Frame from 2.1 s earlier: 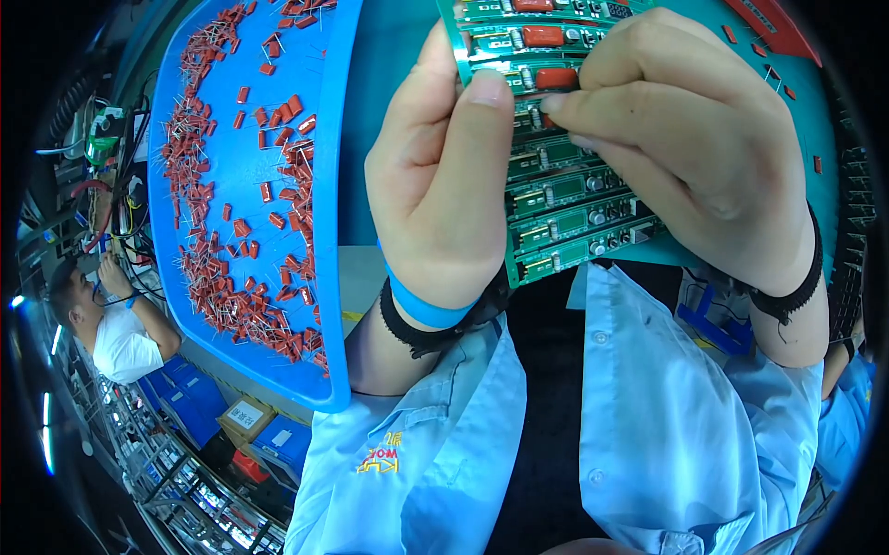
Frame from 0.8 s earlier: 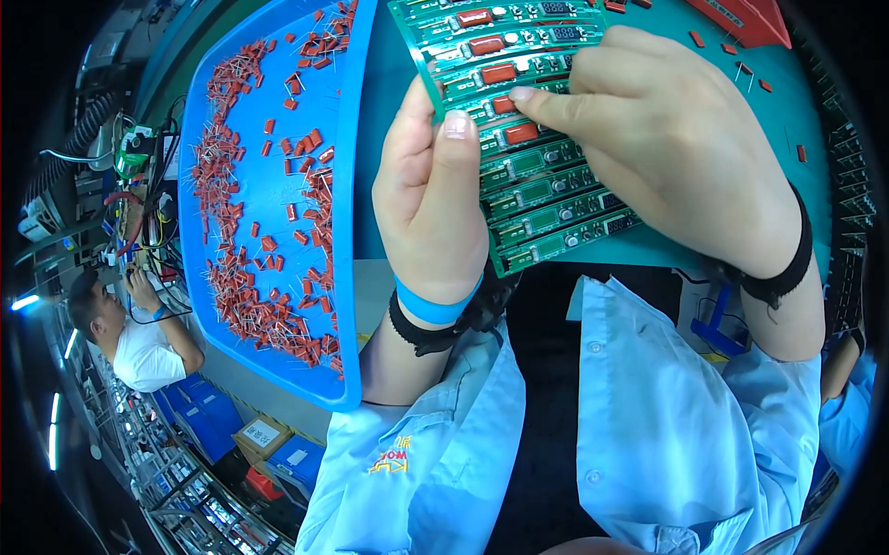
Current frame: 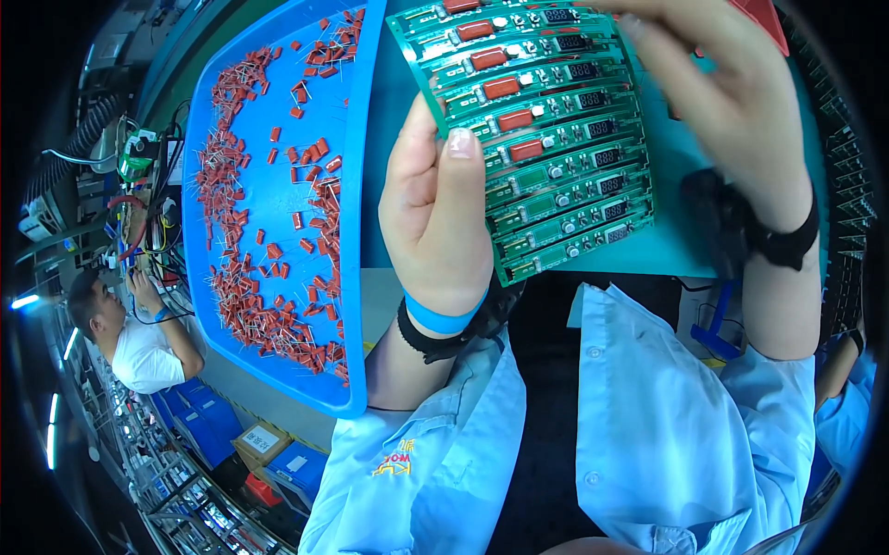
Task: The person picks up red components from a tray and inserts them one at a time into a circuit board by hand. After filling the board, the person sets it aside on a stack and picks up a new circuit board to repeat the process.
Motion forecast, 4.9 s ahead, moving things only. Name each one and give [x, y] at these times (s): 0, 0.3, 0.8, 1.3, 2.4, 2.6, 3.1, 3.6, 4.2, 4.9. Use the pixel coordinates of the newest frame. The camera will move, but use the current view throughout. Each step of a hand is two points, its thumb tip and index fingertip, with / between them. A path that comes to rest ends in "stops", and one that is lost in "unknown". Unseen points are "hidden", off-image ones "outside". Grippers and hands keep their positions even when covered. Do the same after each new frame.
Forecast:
green circuit board panel: [545, 129] [530, 114] [520, 114] [542, 101] [557, 103] [553, 100] stops
red capacitor: [525, 150] [500, 139] [480, 139] [514, 120] [535, 123] [535, 118] [530, 121] [534, 115] stops
red capacitor: hidden [638, 90] [631, 78] [622, 4] [622, 61] [589, 111] [572, 129] [575, 140] [569, 150] [571, 148]
left hand: [476, 126]/[476, 58] [442, 120]/[446, 58] [420, 126]/[429, 65] [450, 100]/[457, 51] [472, 103]/[474, 48] [472, 101]/[475, 50] [475, 93]/[500, 43] [479, 85]/[502, 41] [479, 85]/[488, 42] [468, 90]/[478, 44]
right hand: [639, 64]/[620, 31] [691, 88]/[682, 56] [644, 84]/[639, 58] [656, 27]/[629, 3] [602, 92]/[585, 65] [599, 125]/[586, 95] [560, 146]/[554, 113] [574, 173]/[562, 145] stops

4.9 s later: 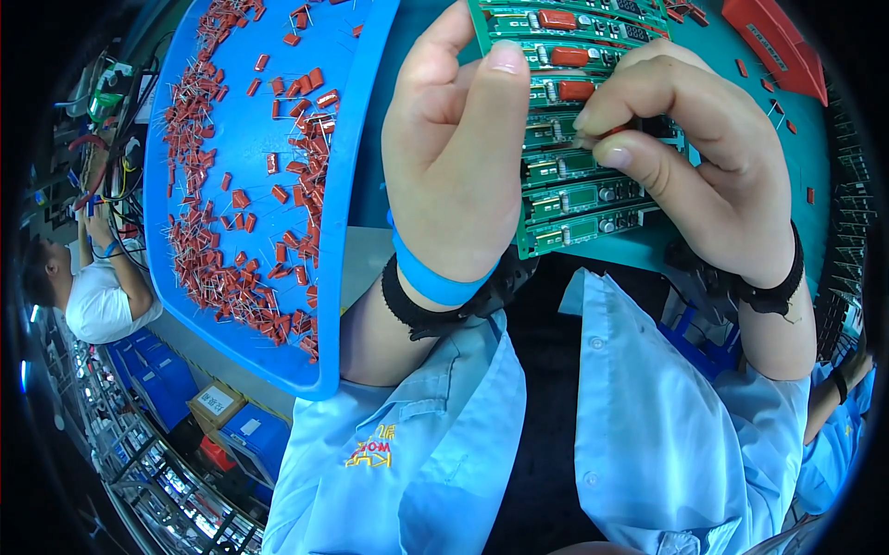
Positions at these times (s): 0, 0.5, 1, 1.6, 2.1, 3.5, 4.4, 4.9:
green circuit board panel: [590, 78] [592, 79] [595, 87] [601, 92] [600, 89] [584, 91] [598, 105] [590, 105]
red capacitor: [576, 90] [577, 91] [581, 102] [577, 105] [572, 103] [555, 110] [569, 130] [562, 129]
red capacitor: [608, 133] hidden hidden [573, 138] [569, 134] [558, 142] [570, 161] [565, 159]
left hand: [505, 44]/outside [500, 47]/[512, 1] [503, 53]/[514, 3] [518, 55]/[527, 0] [508, 55]/[511, 3] [486, 68]/[486, 7] [502, 88]/[495, 16] [491, 88]/[481, 19]
right hand: [603, 155]/[600, 129] [599, 177]/[601, 148] [597, 174]/[582, 127] [610, 173]/[603, 133] [636, 176]/[623, 135] [745, 71]/[731, 34] [742, 64]/[728, 31] [736, 70]/[721, 39]

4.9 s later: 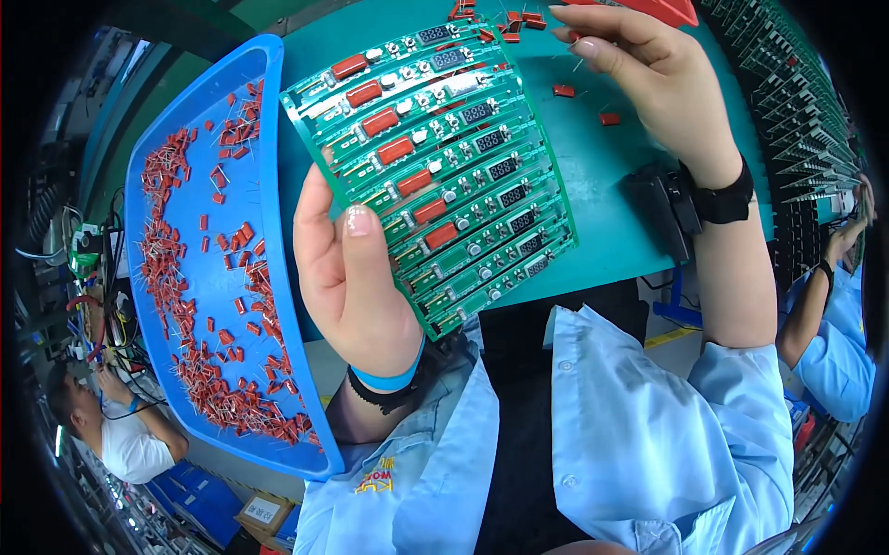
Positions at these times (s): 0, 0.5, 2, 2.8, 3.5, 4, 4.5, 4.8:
green circuit board panel: [444, 178] [458, 167] [455, 168] [455, 167] [456, 165] [455, 158] [458, 185] [458, 185]
red capacitor: [429, 211] [443, 192] [440, 181] [439, 181] [441, 181] [437, 175] [446, 212] [444, 213]
red capacitor: [440, 236] [453, 220] [449, 207] [445, 209] [450, 207] [447, 200] [462, 242] [460, 243]
red capacitor: [576, 43] [559, 130] hidden hidden [461, 237] [456, 234] [471, 263] hidden
left hand: [355, 210]/[335, 145] [367, 191]/[356, 124] [380, 171]/[379, 118] [378, 175]/[380, 116] [370, 173]/[371, 119] [364, 180]/[355, 120] [369, 193]/[353, 126] [366, 189]/[343, 128]
right hand: [587, 49]/[561, 27] [564, 119]/[537, 94] [500, 247]/[474, 243] [501, 252]/[472, 240] [532, 252]/[472, 242] [544, 244]/[475, 230] [579, 84]/[565, 59] [575, 79]/[569, 62]

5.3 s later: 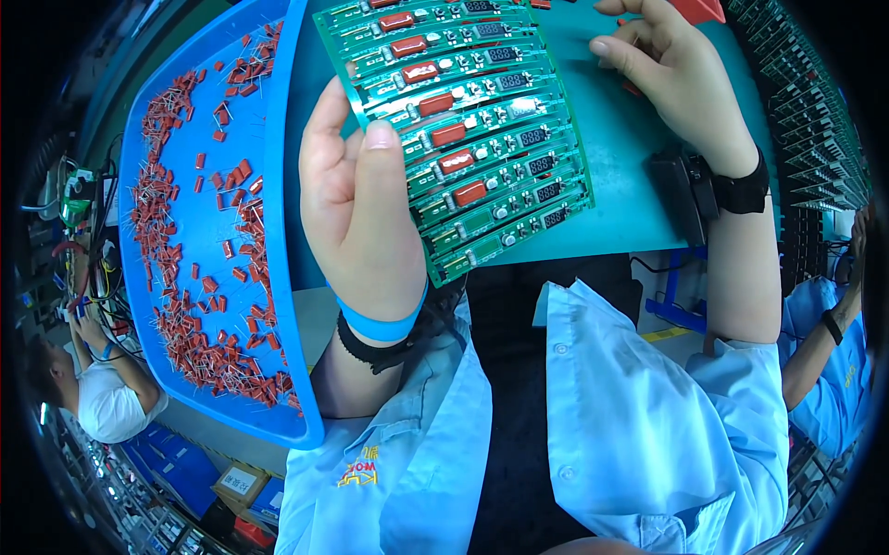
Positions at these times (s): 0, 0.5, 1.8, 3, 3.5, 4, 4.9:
red capacitor: [456, 162] [454, 162] [461, 162] [463, 147] [464, 143] [464, 143] [457, 148]
red capacitor: [469, 193] [468, 194] [475, 195] [477, 179] [474, 177] [479, 175] [473, 180]
red capacitor: hidden hidden hidden [511, 194] [496, 205] hidden hidden
left hand: [380, 129]/[358, 68] [379, 127]/[358, 68] [380, 128]/[360, 67] [396, 109]/[406, 54] [394, 104]/[402, 52] [390, 104]/[396, 54] [386, 109]/[394, 55]
right hand: [609, 46]/[601, 19] [625, 33]/[610, 12] [650, 26]/[647, 13] [526, 200]/[500, 179] [519, 207]/[486, 187] [531, 206]/[498, 200] [515, 228]/[485, 213]

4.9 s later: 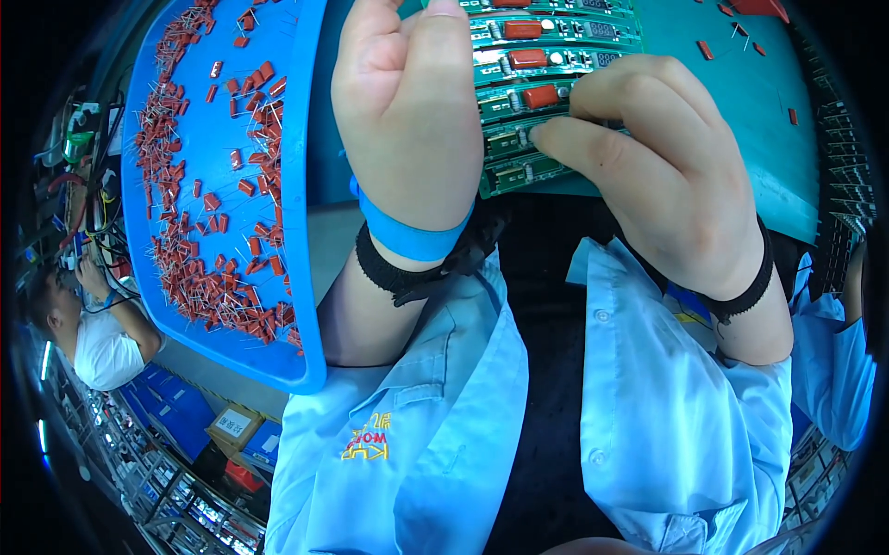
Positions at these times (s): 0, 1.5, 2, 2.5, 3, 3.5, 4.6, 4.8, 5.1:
red capacitor: [704, 50] [704, 50] [704, 50] [715, 46] [723, 43] [701, 58] [580, 150] [582, 154] hidden
right hand: [580, 156]/[557, 127] [600, 176]/[561, 122] [595, 172]/[549, 110] [707, 61]/[707, 42] [732, 51]/[711, 37] [706, 68]/[676, 35] [601, 158]/[561, 130] [605, 163]/[564, 130] [596, 173]/[552, 152]

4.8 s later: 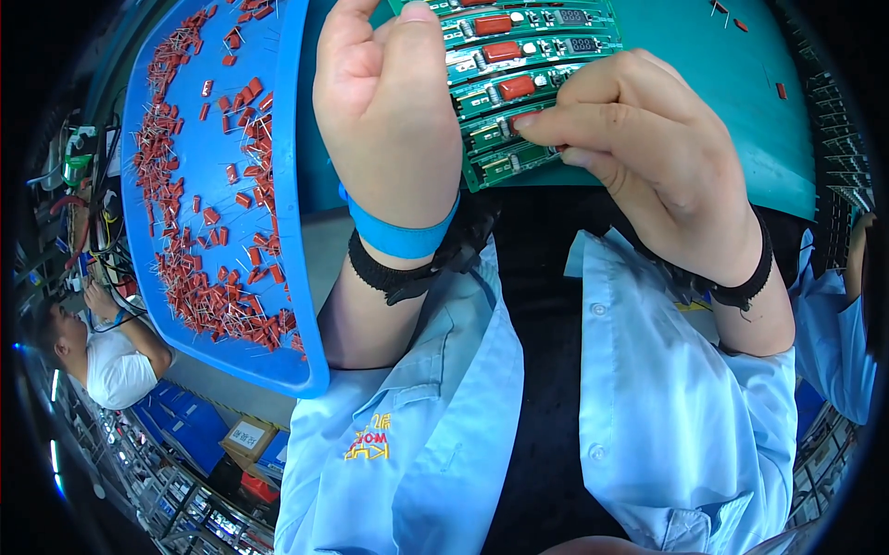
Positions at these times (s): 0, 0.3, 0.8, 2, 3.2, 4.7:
green circuit board panel: [523, 37] [524, 38] [524, 38] [523, 42] [516, 36] [600, 9]
red capacitor: [502, 52] [502, 51] [503, 49] [500, 55] [494, 51] [564, 17]
red capacitor: [516, 87] [516, 86] [519, 84] [513, 89] [509, 85] [562, 51]
red capacitor: [523, 121] [526, 122] [528, 119] [521, 125] [518, 121] [565, 84]
red capacitor: [561, 148] hidden hidden hidden [511, 152] [585, 158]
right hand: [585, 154]/[537, 126] [577, 165]/[528, 149] [571, 160]/[549, 144] [576, 202]/[541, 161] [570, 182]/[536, 143] [702, 125]/[671, 96]

